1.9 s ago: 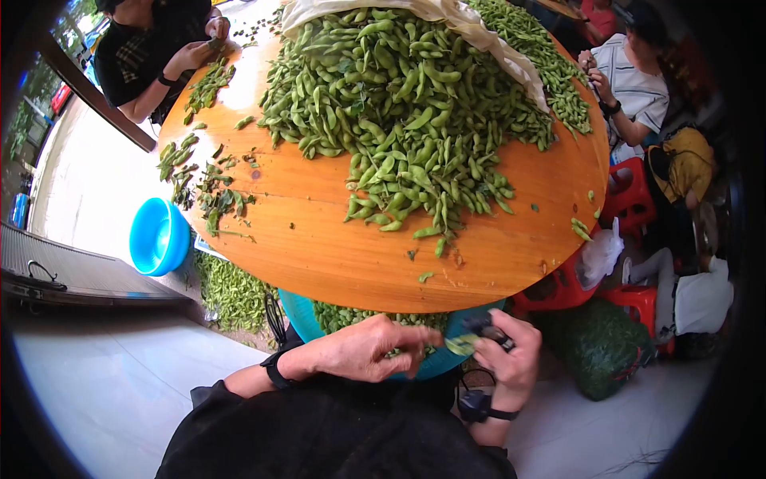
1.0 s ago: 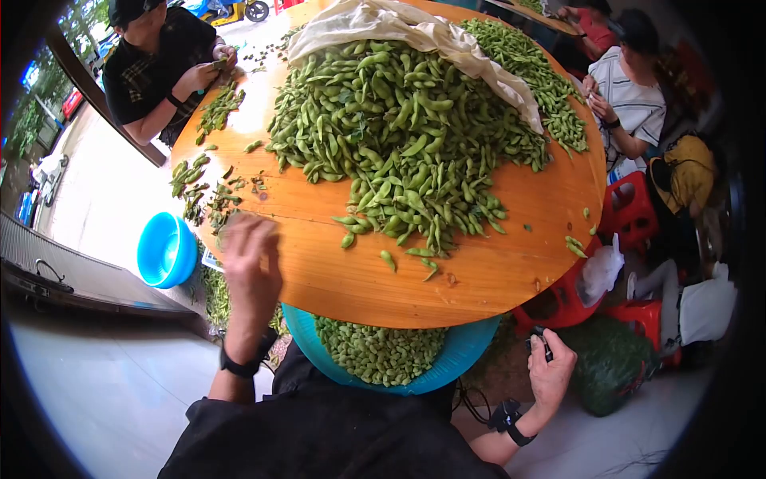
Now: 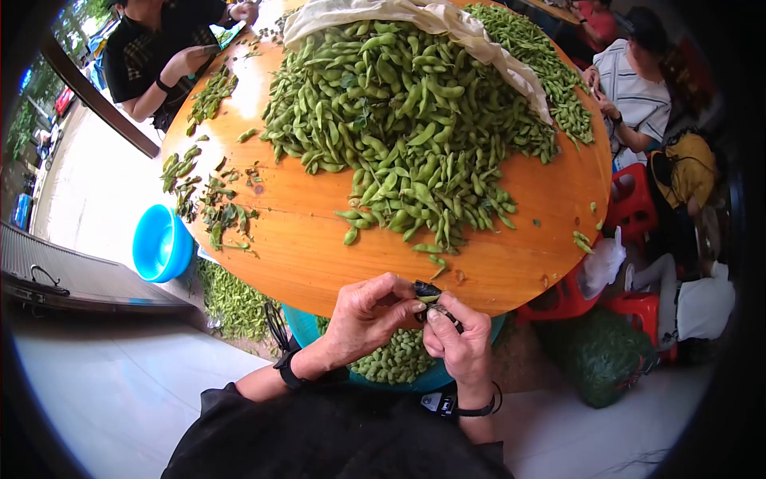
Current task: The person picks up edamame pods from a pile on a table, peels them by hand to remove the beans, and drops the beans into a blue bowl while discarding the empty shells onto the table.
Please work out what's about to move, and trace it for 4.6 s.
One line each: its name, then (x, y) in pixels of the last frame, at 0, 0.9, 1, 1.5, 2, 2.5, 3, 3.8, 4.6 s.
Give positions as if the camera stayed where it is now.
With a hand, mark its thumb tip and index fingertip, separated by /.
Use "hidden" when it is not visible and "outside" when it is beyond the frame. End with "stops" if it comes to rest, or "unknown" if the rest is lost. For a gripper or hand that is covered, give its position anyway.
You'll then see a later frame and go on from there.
small black shelling tool: (434, 298) (429, 314) (431, 317) (505, 358) (491, 312) (454, 303) (448, 309) (443, 312) (445, 315)
green edamame pod: (427, 299) (418, 320) (422, 321) (493, 359) hidden hidden hidden hidden hidden
green edamame pod: (437, 261) (437, 261) (437, 261) (437, 261) (452, 288) (437, 317) (433, 311) (432, 322) (433, 319)
left hand: (418, 307)/(411, 303) (411, 325)/(408, 299) (411, 326)/(416, 296) (416, 321)/(431, 292) (434, 302)/(436, 295) (436, 332)/(428, 315) (424, 324)/(424, 316) (418, 318)/(421, 323) (430, 320)/(419, 319)
right hand: (431, 315)/(420, 300) (424, 328)/(424, 317) (425, 327)/(426, 315) (506, 367)/(505, 355) (483, 321)/(483, 307) (442, 307)/(447, 298) (446, 326)/(438, 307) (444, 328)/(436, 305) (442, 326)/(443, 310)

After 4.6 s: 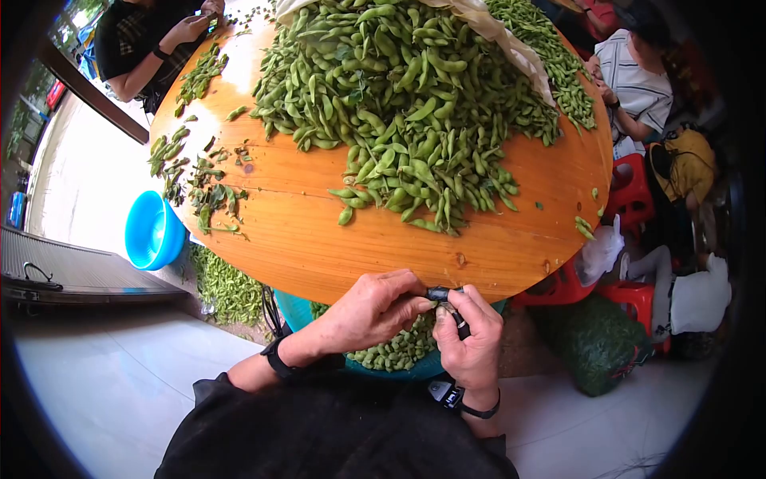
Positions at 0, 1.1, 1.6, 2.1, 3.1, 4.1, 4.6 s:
small black shelling tool: (445, 301) (538, 309) (517, 297) (451, 286) (440, 296) (444, 291) (550, 319)
green edamame pod: (433, 305) (523, 311) hidden hidden hidden hidden hidden
green edamame pod: hidden hidden hidden (439, 290) (422, 288) (426, 293) hidden
left hand: (431, 306)/(419, 305) (422, 346)/(431, 337) (410, 238)/(425, 220) (425, 291)/(418, 288) (422, 284)/(423, 311) (412, 296)/(434, 280) (341, 223)/(337, 205)
right hand: (442, 312)/(444, 296) (533, 322)/(536, 302) (513, 309)/(515, 296) (454, 298)/(443, 281) (434, 309)/(437, 296) (440, 307)/(445, 294) (545, 330)/(547, 312)

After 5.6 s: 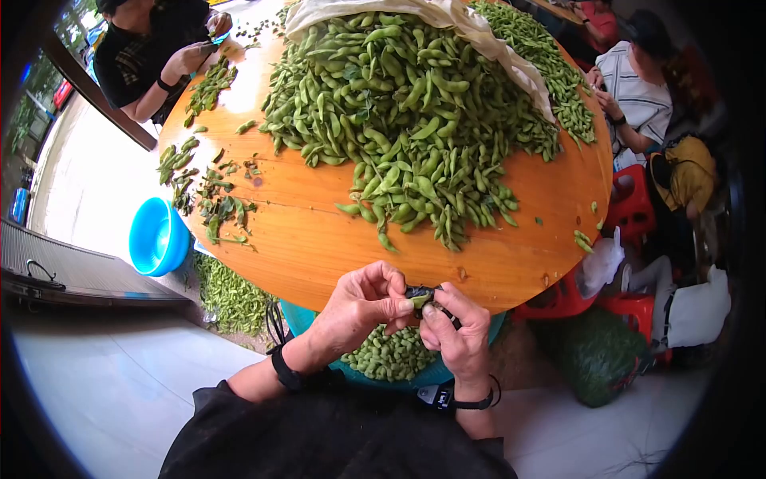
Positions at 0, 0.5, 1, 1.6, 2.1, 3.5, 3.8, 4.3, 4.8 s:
small black shelling tool: (429, 298) (431, 313) (456, 312) (434, 299) (452, 298) (437, 302) (438, 300) (437, 305) (443, 309)
green edamame pod: (385, 242) (385, 242) (385, 242) (385, 242) (385, 242) (427, 306) (430, 302) (432, 314) (434, 310)
left hand: (406, 306)/(402, 290) (410, 324)/(417, 289) (403, 318)/(412, 290) (408, 300)/(418, 326) (415, 316)/(435, 306) (420, 315)/(405, 308) (425, 315)/(413, 303) (423, 320)/(413, 306) (429, 318)/(415, 293)
right hand: (426, 309)/(421, 301) (426, 326)/(426, 315) (445, 320)/(451, 309) (419, 314)/(423, 295) (439, 311)/(450, 295) (434, 313)/(424, 302) (438, 314)/(428, 301) (445, 322)/(436, 306) (443, 327)/(434, 312)

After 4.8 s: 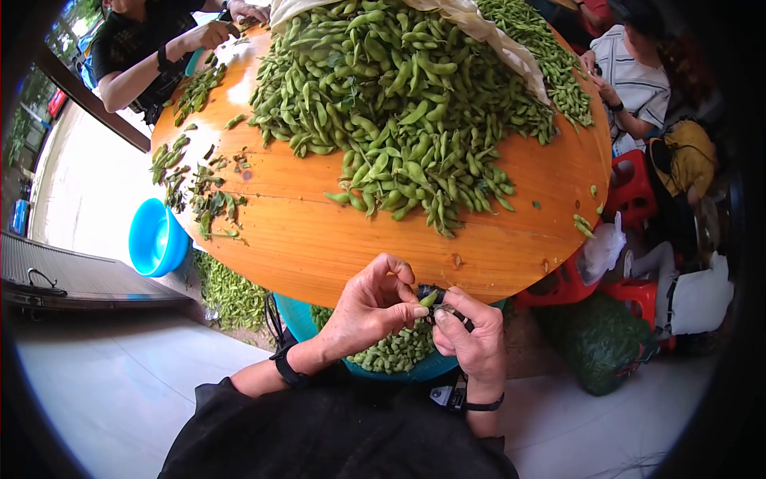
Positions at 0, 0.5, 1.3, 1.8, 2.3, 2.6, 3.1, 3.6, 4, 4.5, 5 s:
small black shelling tool: (437, 298) (445, 294) (441, 290) (442, 296) (435, 301) (426, 301) (505, 325) (516, 307) (413, 271) (413, 285) (422, 297)
green edamame pod: (427, 299) (432, 296) (429, 295) (433, 300) (420, 302) (417, 300) (483, 329) hidden hidden hidden hidden
green edamame pod: (337, 198) (337, 198) (337, 198) (337, 198) (337, 198) (337, 198) (337, 198) (365, 231) (392, 264) (405, 296) (411, 296)
left hand: (423, 307)/(407, 282) (425, 303)/(417, 289) (420, 299)/(419, 305) (423, 301)/(418, 318) (420, 313)/(411, 291) (410, 307)/(419, 277) (405, 364)/(422, 351) (331, 207)/(334, 192) (381, 274)/(380, 267) (389, 300)/(386, 281) (405, 311)/(409, 281)
right hand: (438, 317)/(427, 302) (439, 306)/(442, 289) (441, 308)/(435, 287) (439, 316)/(431, 292) (431, 317)/(433, 304) (422, 314)/(424, 299) (500, 335)/(501, 322) (512, 318)/(514, 303) (410, 285)/(401, 267) (421, 299)/(409, 279) (420, 310)/(420, 295)

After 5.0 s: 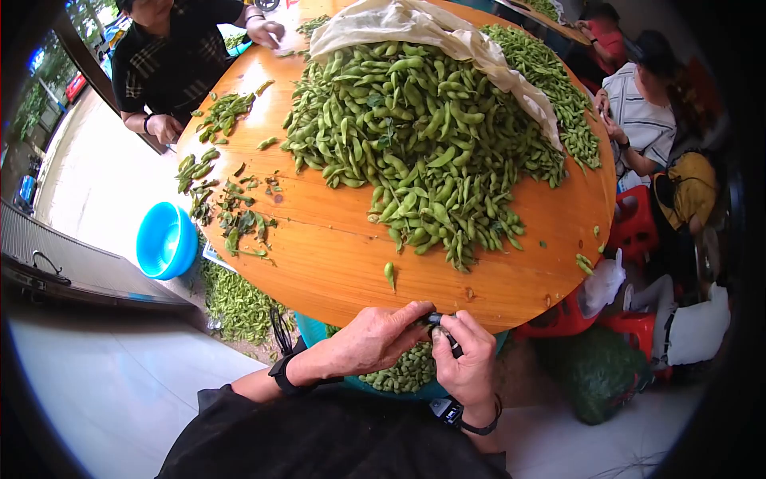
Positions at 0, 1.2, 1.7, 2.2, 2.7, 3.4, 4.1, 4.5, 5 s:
small black shelling tool: (439, 325) (443, 314) (441, 325) (443, 330) (434, 330) (528, 347) (444, 319) (448, 325) (455, 341)
green edamame pod: (390, 274) (439, 317) (440, 332) (437, 328) (423, 329) hidden hidden hidden hidden
green edamame pod: hidden hidden hidden hidden hidden hidden (441, 321) (445, 328) (446, 336)
left hand: (423, 336)/(429, 310) (430, 324)/(421, 317) (426, 335)/(425, 316) (424, 336)/(435, 310) (425, 328)/(437, 317) (376, 242)/(398, 231) (429, 331)/(426, 327) (433, 332)/(428, 324) (435, 350)/(449, 316)
right hand: (437, 336)/(438, 322) (440, 331)/(432, 319) (446, 339)/(437, 326) (437, 340)/(438, 330) (432, 337)/(434, 327) (527, 355)/(528, 344) (443, 337)/(433, 318) (449, 338)/(442, 328) (445, 350)/(445, 340)

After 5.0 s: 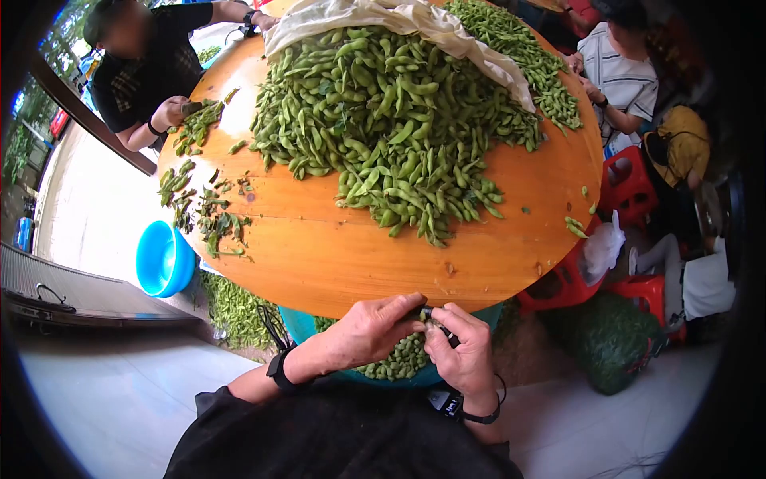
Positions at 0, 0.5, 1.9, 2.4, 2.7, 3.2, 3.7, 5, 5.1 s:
small black shelling tool: (436, 320) (528, 331) (450, 296) (448, 303) (446, 305) (444, 319) (446, 321) stops
green edamame pod: (425, 315) (518, 324) hidden hidden hidden hidden hidden hidden hidden
green edamame pod: hidden hidden (444, 295) (443, 310) (442, 310) (434, 321) (429, 319) (430, 327) (436, 328)
left hand: (416, 330)/(424, 293) (405, 355)/(443, 335) (428, 301)/(427, 291) (429, 306)/(427, 295) (434, 325)/(431, 307) (431, 336)/(427, 312) (420, 322)/(431, 310) (432, 338)/(422, 327) (433, 341)/(421, 330)
right hand: (426, 330)/(426, 320) (525, 335)/(526, 323) (448, 312)/(438, 294) (452, 316)/(443, 301) (447, 319)/(437, 313) (440, 333)/(441, 320) (440, 331)/(439, 322) (438, 335)/(439, 326) (442, 333)/(433, 329)

